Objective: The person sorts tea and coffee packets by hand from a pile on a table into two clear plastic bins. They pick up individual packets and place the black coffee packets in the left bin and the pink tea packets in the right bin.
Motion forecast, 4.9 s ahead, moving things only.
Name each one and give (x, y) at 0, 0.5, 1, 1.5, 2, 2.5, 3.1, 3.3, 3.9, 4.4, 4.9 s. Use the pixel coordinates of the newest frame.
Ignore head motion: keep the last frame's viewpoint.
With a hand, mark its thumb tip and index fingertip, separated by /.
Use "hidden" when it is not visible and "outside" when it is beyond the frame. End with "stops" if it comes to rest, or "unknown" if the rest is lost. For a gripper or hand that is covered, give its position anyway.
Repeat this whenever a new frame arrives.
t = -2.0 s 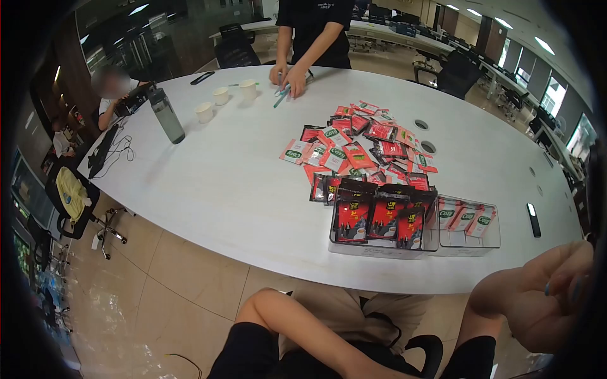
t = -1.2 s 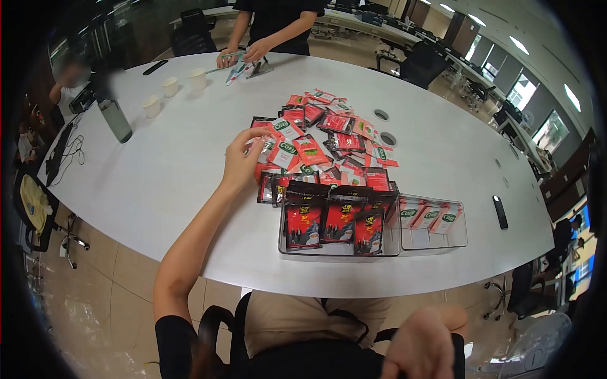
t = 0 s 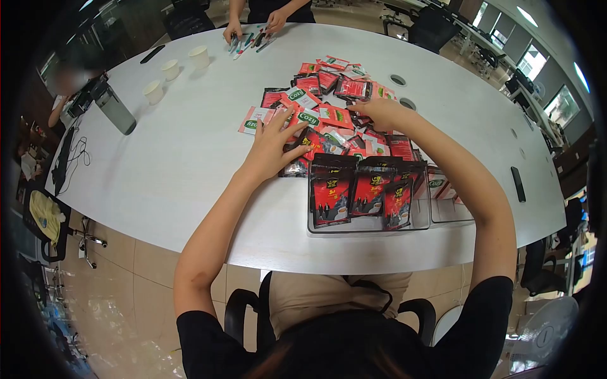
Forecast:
black and red coffee packet: (353, 88) (348, 88) (344, 87) (339, 84) (336, 58) (320, 67) (334, 86) (343, 86) (298, 89) (324, 85) (325, 205)
black and red coffee packet: (318, 145) (314, 143) (314, 140) (304, 130) (289, 120) (276, 113) (256, 104) (262, 116) (277, 111) (273, 106) (279, 110)
black and red coffee packet: hidden hidden hidden hidden (324, 79) (295, 90) (303, 108) (302, 115) hidden hidden hidden
left hand: (304, 151)/(304, 122) (311, 161)/(305, 125) (308, 150)/(309, 127) (303, 137)/(297, 120) (283, 117)/(288, 108) (291, 118)/(276, 100) (282, 116)/(250, 91) (277, 122)/(252, 103) (296, 121)/(292, 107) (282, 116)/(281, 112) (286, 119)/(284, 113)
right hand: (376, 123)/(351, 108) (364, 98)/(355, 90) (350, 103)/(345, 84) (349, 93)/(342, 83) (337, 67)/(333, 59) (316, 76)/(312, 70) (330, 88)/(330, 83) (340, 85)/(342, 83) (294, 91)/(295, 89) (329, 104)/(324, 75) (334, 205)/(331, 189)

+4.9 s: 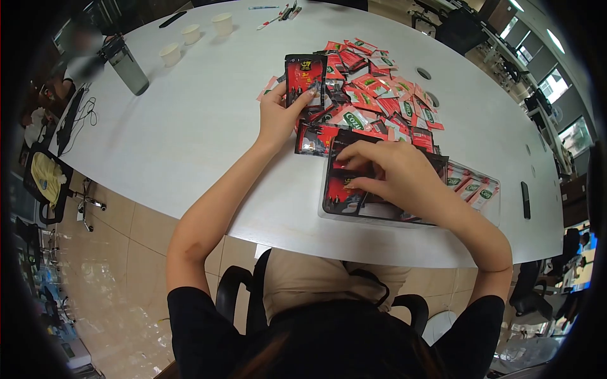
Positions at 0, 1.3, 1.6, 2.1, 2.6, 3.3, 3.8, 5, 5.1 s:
black and red coffee packet: (305, 81) (312, 82) (319, 86) (306, 89) (307, 90) (310, 93) stops
black and red coffee packet: hidden (334, 78) (337, 92) (398, 188) (389, 193) (396, 178) (390, 178) (388, 189) (388, 180)
left hand: (312, 91)/(310, 85) (317, 100)/(313, 83) (325, 107)/(323, 85) (313, 95)/(314, 74) (314, 97)/(317, 79) (318, 99)/(322, 80) stops
right hand: (355, 186)/(354, 168) (351, 151)/(359, 149) (352, 91)/(358, 79) (413, 177)/(413, 162) (426, 191)/(430, 172) (382, 223)/(382, 195) (364, 227)/(355, 200) (377, 225)/(375, 215) (380, 220)/(379, 200)

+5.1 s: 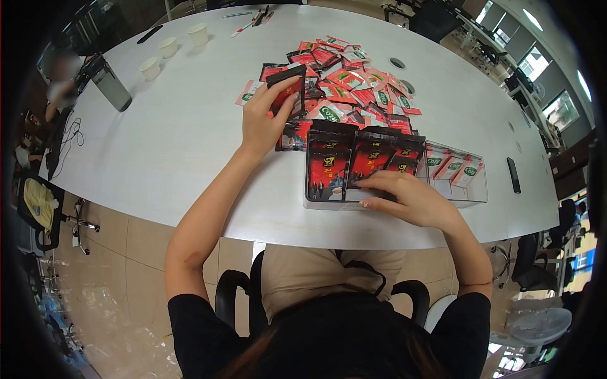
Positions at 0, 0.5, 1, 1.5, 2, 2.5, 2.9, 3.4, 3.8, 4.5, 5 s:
black and red coffee packet: (287, 92) (303, 94) (426, 160) (402, 179) (402, 170) stops
left hand: (294, 96)/(297, 79) (316, 100)/(242, 35) (384, 273)/(410, 239) outside (367, 229)/(355, 195) (377, 232)/(355, 191) (370, 233)/(352, 190) (369, 226)/(357, 183) (369, 226)/(357, 182) (362, 206)/(357, 180) (354, 201)/(349, 183)
right hand: (365, 204)/(363, 186) (395, 178)/(391, 162) (458, 155)/(458, 149) (396, 196)/(401, 179) (384, 217)/(374, 186) (384, 215)/(375, 186) (381, 216)/(365, 175) (530, 302)/(521, 296) (561, 315)/(536, 339) (349, 257)/(325, 238) (337, 220)/(311, 215)

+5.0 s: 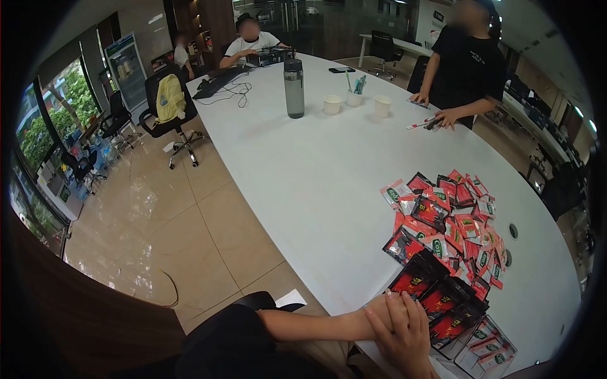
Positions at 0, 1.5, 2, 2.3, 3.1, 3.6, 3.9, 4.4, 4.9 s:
black and red coffee packet: (402, 246) (402, 246) (402, 246) (402, 246) hidden hidden (413, 232) (403, 229) (406, 229)
left hand: (403, 325)/(411, 309) (393, 322)/(410, 309) (416, 307)/(429, 298) (421, 211)/(428, 204) (418, 251)/(432, 243) (411, 254)/(431, 246) (410, 243)/(427, 222) (408, 227)/(421, 204) (409, 226)/(417, 211)
right hand: (381, 328)/(370, 311) (382, 329)/(367, 311) (414, 337)/(427, 305) unknown

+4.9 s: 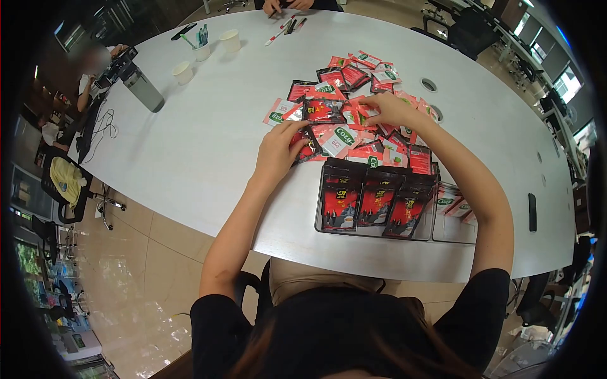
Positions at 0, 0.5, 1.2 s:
black and red coffee packet: (323, 111) (323, 111) (293, 114)
left hand: (306, 140)/(305, 123) (319, 148)/(319, 119) (301, 132)/(288, 119)
right hand: (367, 127)/(361, 102) (366, 135)/(355, 106) (363, 77)/(364, 78)

